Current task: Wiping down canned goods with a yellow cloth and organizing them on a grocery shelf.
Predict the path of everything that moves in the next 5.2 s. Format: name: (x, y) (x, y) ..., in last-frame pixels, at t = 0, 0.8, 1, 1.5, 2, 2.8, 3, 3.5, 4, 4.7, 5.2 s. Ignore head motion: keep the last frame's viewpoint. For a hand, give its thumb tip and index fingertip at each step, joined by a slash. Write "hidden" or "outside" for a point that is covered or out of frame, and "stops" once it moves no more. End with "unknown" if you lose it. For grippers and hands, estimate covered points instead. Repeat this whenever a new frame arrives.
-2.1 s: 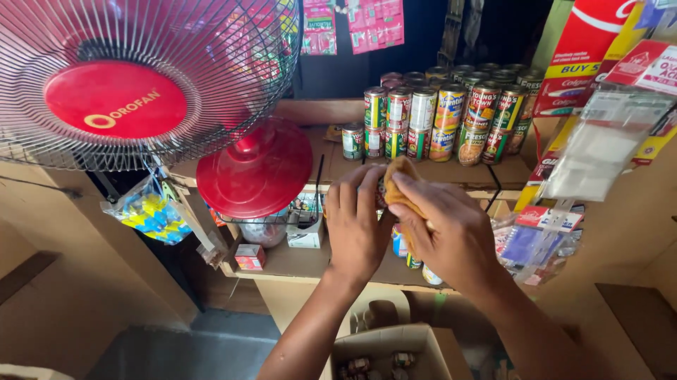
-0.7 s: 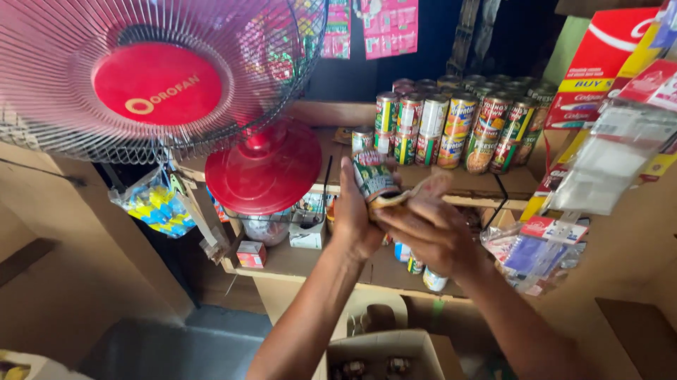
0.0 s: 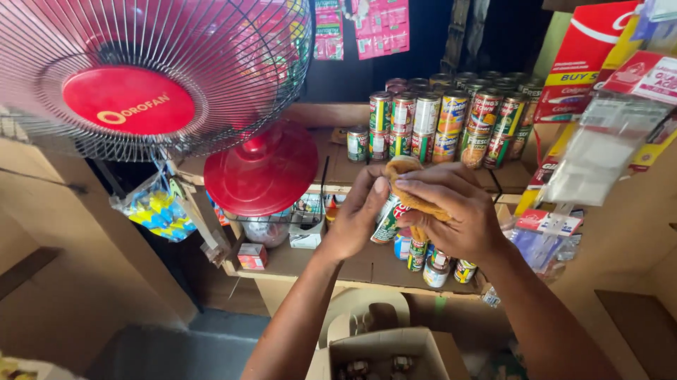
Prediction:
yellow cloth: (410, 188) (407, 199) (403, 211) (411, 251) (427, 206) (367, 158) (365, 157) (363, 160) (362, 164) (360, 163) (354, 161)
green Young's Town sardine can: (389, 216) (379, 177) (374, 184) (401, 194) (402, 208) (344, 114) stops
left hand: (385, 189)/(397, 171) (351, 163)/(393, 163) (347, 159)/(387, 162) (424, 219)/(387, 159) (413, 222)/(402, 182) (352, 114)/(335, 97) (355, 115)/(339, 98) (348, 126)/(343, 119) (357, 129)/(346, 117) (357, 127)/(342, 113) (345, 121)/(341, 117)
right hand: (396, 216)/(404, 180) (389, 227)/(381, 218) (403, 221)/(405, 213) (418, 212)/(400, 200) (421, 199)/(422, 181) (357, 151)/(362, 132) (357, 152)/(362, 128) (356, 156)/(363, 132) (357, 157)/(363, 138) (357, 156)/(362, 141) (349, 161)/(356, 134)

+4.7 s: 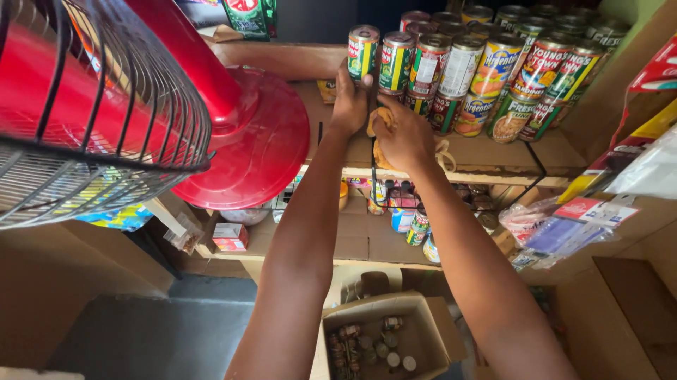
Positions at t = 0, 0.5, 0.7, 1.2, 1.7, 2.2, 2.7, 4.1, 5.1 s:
yellow cloth: (381, 127) (372, 124) (372, 123) (373, 122) (379, 121) (382, 117) (400, 153) (380, 335) (359, 343)
green Young's Town sardine can: (363, 52) (357, 54) (358, 52) (357, 53) (374, 48) (387, 103) stops
left hand: (370, 75)/(349, 54) (357, 66)/(347, 59) (364, 69)/(349, 60) (369, 71)/(347, 60) (359, 66)/(351, 59) (364, 63)/(354, 55) (356, 165)/(353, 162) (343, 354)/(348, 353) (351, 344)/(350, 344)
right hand: (378, 118)/(383, 97) (366, 124)/(375, 86) (365, 122)/(373, 86) (368, 119)/(374, 92) (372, 117)/(380, 91) (374, 117)/(382, 85) (397, 159)/(398, 147) (385, 330)/(392, 324) (357, 355)/(360, 336)

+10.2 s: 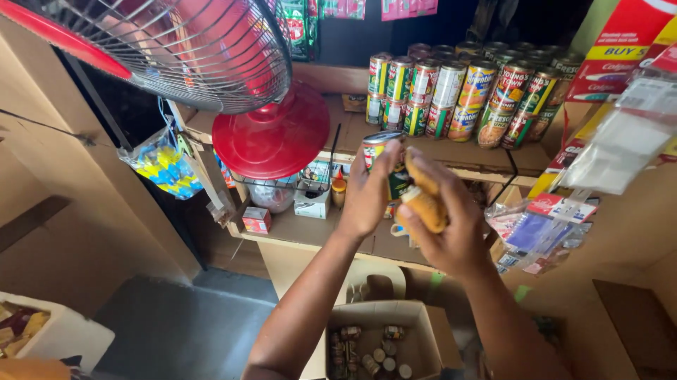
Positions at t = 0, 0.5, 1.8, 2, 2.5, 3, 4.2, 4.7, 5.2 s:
yellow cloth: (423, 198) (441, 207) (441, 175) (410, 209) (433, 203) (425, 179) (457, 177) (424, 224) (463, 192)
green Young's Town sardine can: (385, 164) (408, 168) (397, 174) (388, 151) (388, 162) (387, 164) (400, 186) (397, 179) (394, 182)
left hand: (385, 150)/(395, 141) (376, 144)/(420, 148) (374, 150)/(405, 162) (356, 137)/(401, 132) (354, 143)/(395, 141) (390, 158)/(388, 138) (412, 196)/(400, 154) (387, 161)/(400, 156) (417, 197)/(405, 168)
right hand: (405, 204)/(420, 161) (406, 203)/(436, 179) (418, 191)/(425, 152) (410, 203)/(422, 154) (412, 204)/(431, 184) (410, 181)/(415, 158) (453, 183)/(453, 179) (410, 215)/(435, 183) (452, 195)/(458, 182)

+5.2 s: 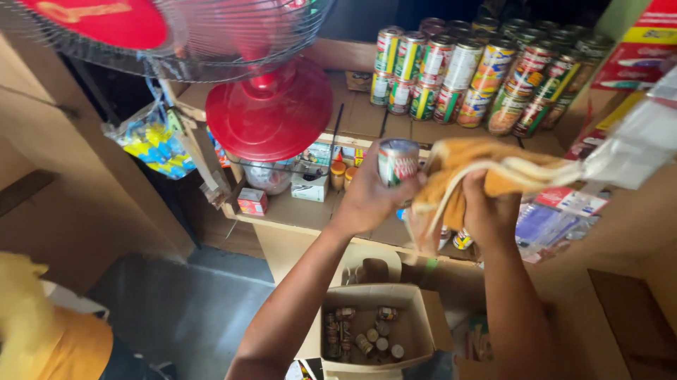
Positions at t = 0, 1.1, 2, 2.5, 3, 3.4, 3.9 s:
yellow cloth: (471, 177) (422, 206) (383, 115) (378, 118) (382, 113) (383, 113) (384, 120)
green Young's Town sardine can: (399, 166) (395, 162) (368, 88) stops
left hand: (424, 183)/(412, 150) (412, 165)/(399, 141) (377, 100)/(348, 72) (365, 101)/(349, 78) (364, 107)/(357, 79) (367, 105)/(355, 78) (361, 107)/(358, 102)
right hand: (459, 180)/(465, 166) (413, 197)/(433, 172) (379, 121)/(378, 110) (372, 121)/(375, 108) (376, 118)/(378, 99) (377, 117)/(383, 97) (379, 123)/(381, 110)

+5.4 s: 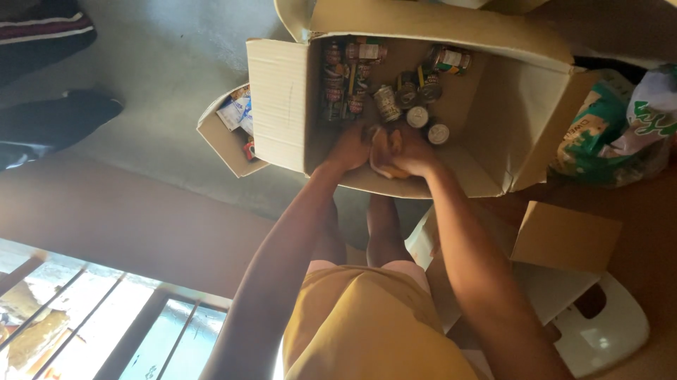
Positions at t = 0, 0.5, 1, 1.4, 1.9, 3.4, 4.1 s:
yellow cloth: (385, 151) (432, 116) (422, 133) (417, 140) (457, 142) hidden hidden
green Young's Town sardine can: (437, 133) (425, 134) (415, 134) (408, 135) (455, 159) hidden hidden
left hand: (376, 135)/(370, 121) (393, 135)/(396, 120) (409, 148)/(403, 141) (402, 148)/(398, 136) (414, 112)/(405, 91) unknown
right hand: (374, 140)/(391, 128) (429, 122)/(445, 106) (422, 125)/(427, 126) (420, 130)/(416, 132) (486, 125)/(448, 120) unknown

